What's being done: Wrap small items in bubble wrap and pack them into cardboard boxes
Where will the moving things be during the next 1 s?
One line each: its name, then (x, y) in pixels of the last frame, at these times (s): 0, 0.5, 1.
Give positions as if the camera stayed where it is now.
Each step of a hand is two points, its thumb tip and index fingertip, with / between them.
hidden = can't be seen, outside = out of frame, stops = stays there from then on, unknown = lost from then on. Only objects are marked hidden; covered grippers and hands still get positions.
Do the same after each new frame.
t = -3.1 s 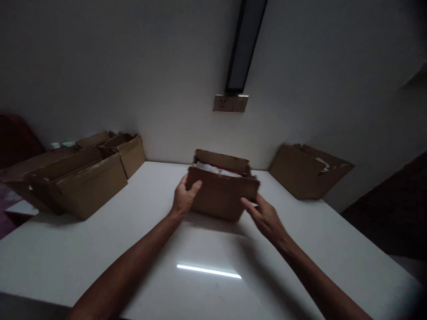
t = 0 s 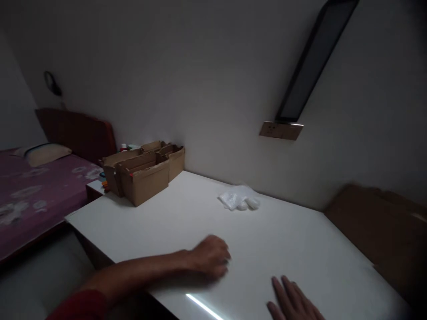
cardboard box with red snack packet: (145, 179) (149, 178) (218, 223)
left hand: (224, 270)/(227, 267) (151, 171)/(156, 169) (199, 222)/(208, 227)

